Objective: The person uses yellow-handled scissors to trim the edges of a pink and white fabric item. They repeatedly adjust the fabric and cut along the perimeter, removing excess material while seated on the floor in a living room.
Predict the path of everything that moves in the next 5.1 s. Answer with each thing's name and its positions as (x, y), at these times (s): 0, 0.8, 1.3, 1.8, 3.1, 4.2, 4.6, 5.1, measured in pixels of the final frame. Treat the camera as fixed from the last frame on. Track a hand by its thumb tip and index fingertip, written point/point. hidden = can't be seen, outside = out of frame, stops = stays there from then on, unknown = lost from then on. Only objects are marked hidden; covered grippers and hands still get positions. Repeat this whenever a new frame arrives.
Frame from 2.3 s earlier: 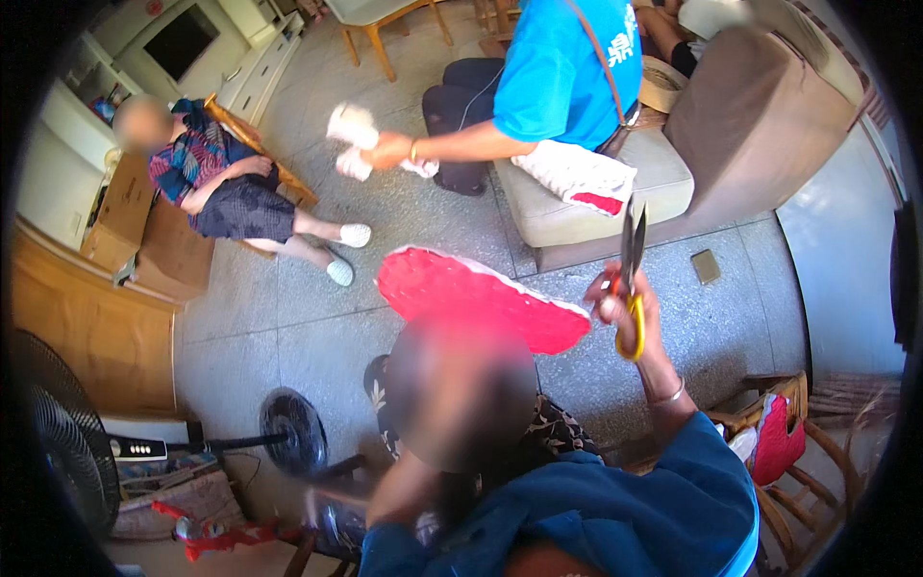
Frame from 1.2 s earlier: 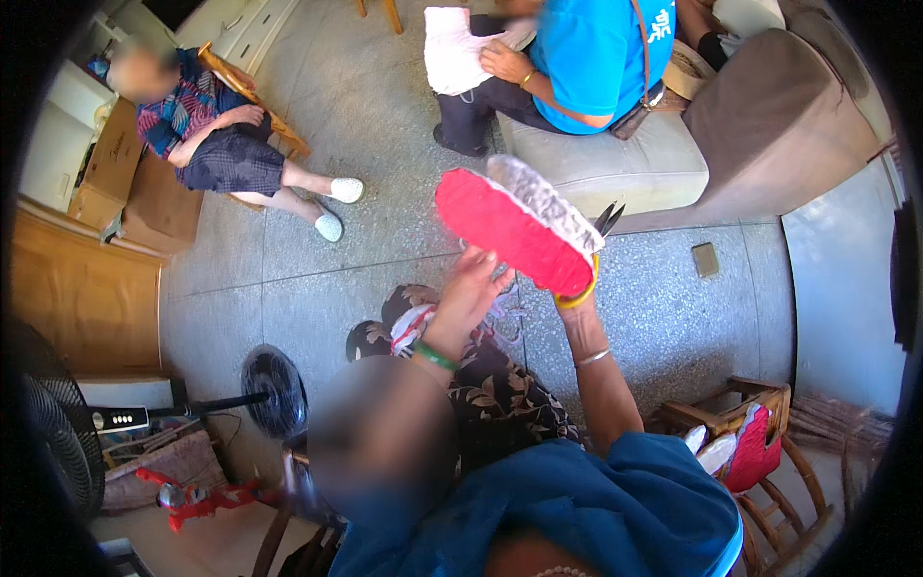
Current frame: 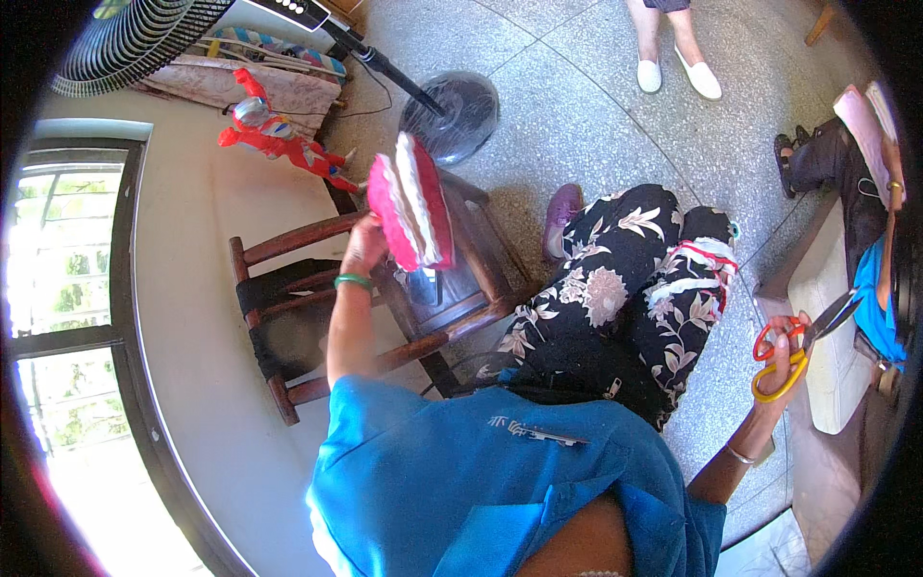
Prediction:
yellow-handled scissors: (802, 340) (729, 538) (617, 555) (624, 563) (661, 560) (862, 382) stops
pink and white quilted shoe upper: outside outside outside outside outside (800, 318) (783, 335) (792, 338)
pink padded shoe sole: (394, 211) (423, 247) (413, 222) stops
cream fleece-lined shoe sole: hidden (616, 548) (616, 548) (630, 564) (627, 218) (650, 273) stops
left hand: (379, 217)/(393, 206) (411, 172)/(400, 158) (606, 124)/(616, 101) (621, 162)/(633, 141) (632, 196)/(664, 196) (749, 156)/(766, 163) (726, 149)/(754, 173) (753, 141)/(770, 160)
right hand: (785, 338)/(801, 313) (726, 529)/(733, 528) (611, 548)/(606, 552) (624, 571)/(622, 575) (657, 560)/(658, 566) (839, 382)/(856, 353) (841, 393)/(860, 350) (840, 391)/(852, 356)

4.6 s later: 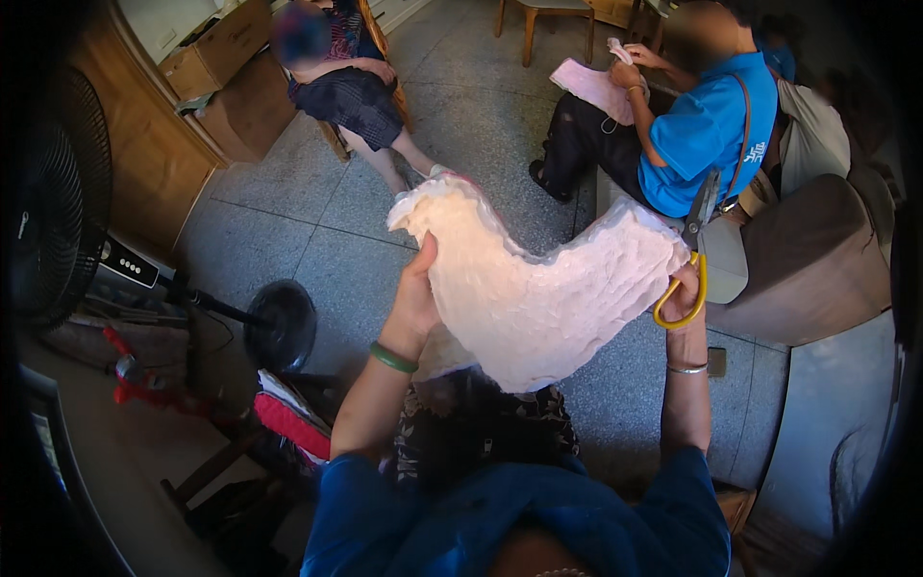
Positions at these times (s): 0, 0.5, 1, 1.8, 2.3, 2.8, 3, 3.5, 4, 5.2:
yellow-handled scissors: (691, 248) (686, 250) (682, 264) (641, 264) (555, 254) (545, 276) (557, 280) (622, 321) (617, 292) (571, 364)
pink and white quilted shoe upper: (531, 306) (528, 301) (533, 313) (501, 277) (484, 298) (489, 326) (479, 324) (466, 323) (484, 314) (457, 340)
left hand: (427, 235)/(468, 228) (421, 221)/(459, 214) (400, 227)/(446, 221) (314, 266)/(335, 244) (553, 391)/(563, 345) (450, 269)/(457, 241) (438, 291)/(447, 265) (401, 313)/(400, 265) (420, 259)/(429, 244) (476, 417)/(488, 423)
right hand: (674, 272)/(661, 234) (675, 271)/(661, 244) (666, 285)/(659, 253) (613, 278)/(624, 239) (551, 266)/(539, 259) (526, 317)/(519, 276) (547, 301)/(527, 282) (587, 333)/(602, 300) (586, 310)/(597, 282) (550, 390)/(553, 363)

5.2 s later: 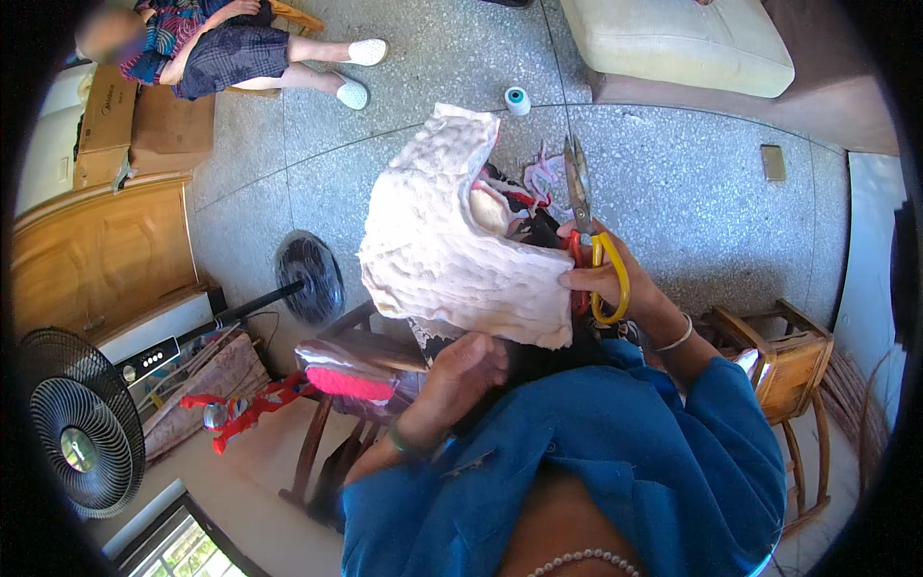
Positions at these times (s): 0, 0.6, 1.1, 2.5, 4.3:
yellow-handled scissors: (587, 234) (606, 256) (597, 306) (590, 308) (588, 281)
left hand: (480, 348)/(502, 341) (462, 302)/(489, 282) (478, 297)/(483, 269) (492, 302)/(490, 276) (411, 193)/(409, 172)
right hand: (567, 280)/(563, 236) (600, 312)/(582, 244) (598, 371)/(591, 273) (575, 363)/(589, 285) (585, 313)/(595, 267)

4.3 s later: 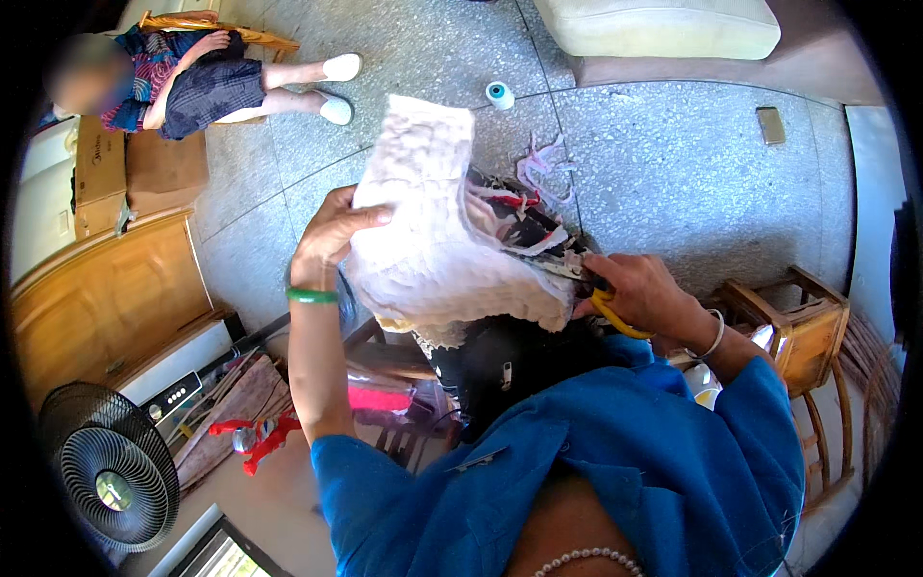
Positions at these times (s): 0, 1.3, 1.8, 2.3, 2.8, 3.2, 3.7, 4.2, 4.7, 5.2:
yellow-handled scissors: (584, 280) (562, 282) (560, 284) (544, 274) (550, 284) (541, 283) (549, 271) (531, 271) (520, 270) (531, 275)
pink and white quilted shoe upper: (425, 257) (419, 270) (418, 273) (415, 275) (417, 273) (421, 281) (425, 285) stops
left hand: (394, 213)/(392, 190) (369, 232)/(359, 207) (370, 233)/(360, 207) (368, 235)/(360, 204) (370, 234)/(362, 202) (371, 246)/(359, 220) (369, 250)/(362, 223) (365, 253)/(364, 232) (371, 253)/(366, 232) (383, 246)/(373, 224)
right hand: (584, 312)/(590, 264) (555, 314)/(569, 267) (562, 310)/(566, 269) (539, 319)/(546, 254) (544, 314)/(551, 269) (540, 325)/(545, 268) (558, 322)/(546, 242) (545, 324)/(523, 240) (524, 318)/(515, 241) (530, 324)/(532, 256)

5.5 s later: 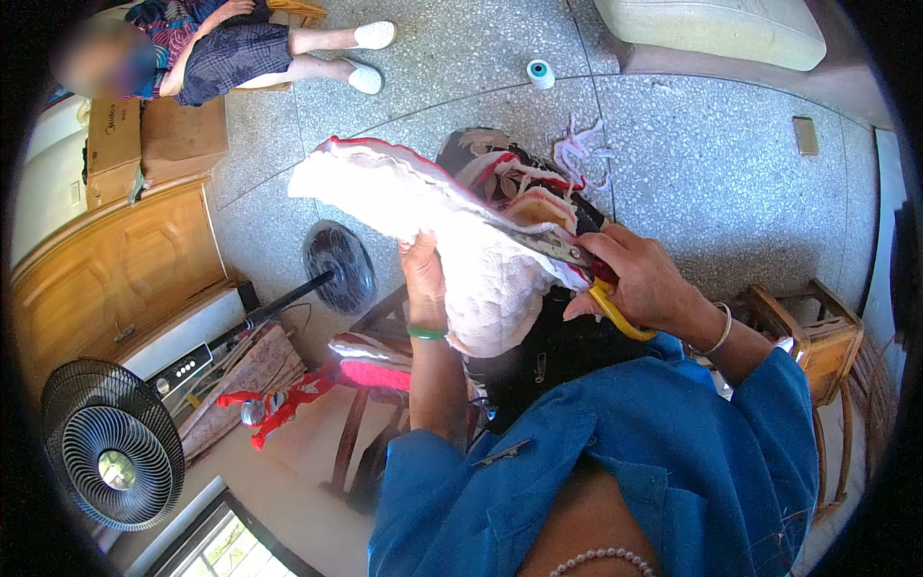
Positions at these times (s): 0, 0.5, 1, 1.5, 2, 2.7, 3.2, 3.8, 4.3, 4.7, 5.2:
yellow-handled scissors: (583, 265) (579, 278) (577, 270) (580, 272) (582, 266) (571, 264) (579, 275) (566, 271) (558, 274) stops
pink and white quilted shoe upper: (476, 268) (455, 284) (481, 285) (491, 285) (507, 279) (514, 287) (495, 297) (501, 294) (526, 305) stops
left hand: (431, 228)/(429, 208) (395, 278)/(401, 233) (426, 260)/(415, 228) (438, 252)/(425, 223) (456, 259)/(491, 231) (469, 261)/(502, 230) (440, 288)/(452, 234) (397, 248)/(396, 204) (438, 257)/(418, 229) (441, 270)/(424, 237) (439, 273)/(425, 235)
right hand: (572, 318)/(582, 243) (572, 323)/(571, 258) (573, 323)/(574, 244) (568, 323)/(567, 234) (570, 317)/(584, 244) (561, 327)/(565, 235) (565, 322)/(566, 246) (554, 323)/(560, 251) (555, 320)/(559, 240) (546, 338)/(555, 246) (551, 333)/(554, 245)

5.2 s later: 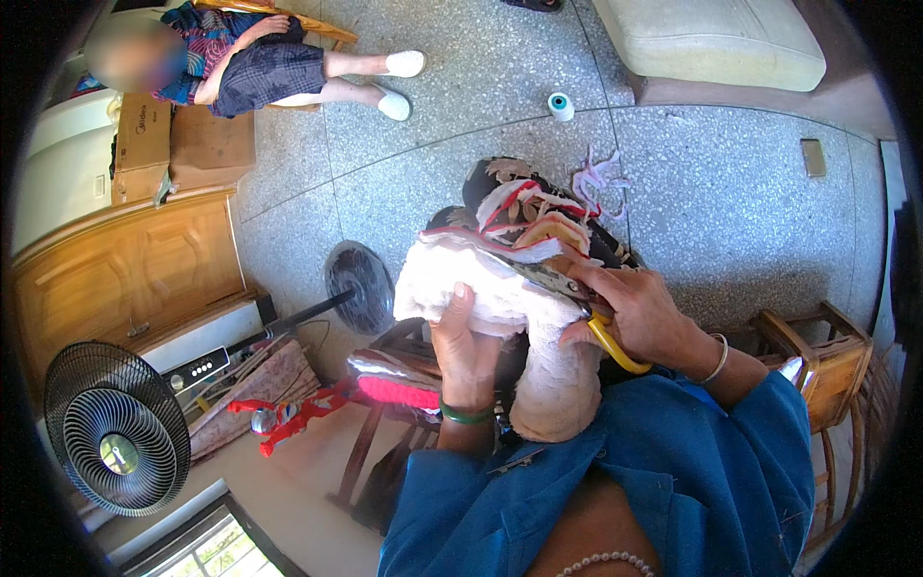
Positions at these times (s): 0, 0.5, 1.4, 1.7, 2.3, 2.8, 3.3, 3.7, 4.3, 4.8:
yellow-handled scissors: (575, 294) (565, 287) (562, 283) (570, 284) (566, 278) (573, 275) (606, 199) (566, 156) (561, 137) (651, 212)
pink and white quilted shoe upper: (542, 320) (539, 323) (535, 325) (539, 325) (541, 326) (544, 328) (544, 324) (509, 330) (486, 295) (510, 286)
left hand: (465, 287)/(453, 252) (473, 289)/(458, 250) (482, 290)/(465, 250) (480, 289)/(462, 251) (494, 293)/(476, 252) (494, 293)/(480, 247) (485, 274)/(481, 228) (412, 210)/(468, 194) (435, 235)/(424, 221) (494, 280)/(490, 253)
right hand: (566, 345)/(571, 264) (556, 344)/(565, 248) (550, 325)/(566, 239) (554, 335)/(566, 255) (554, 325)/(565, 236) (561, 321)/(561, 242) (587, 263)/(588, 203) (524, 213)/(523, 153) (526, 175)/(526, 142) (652, 242)/(631, 210)

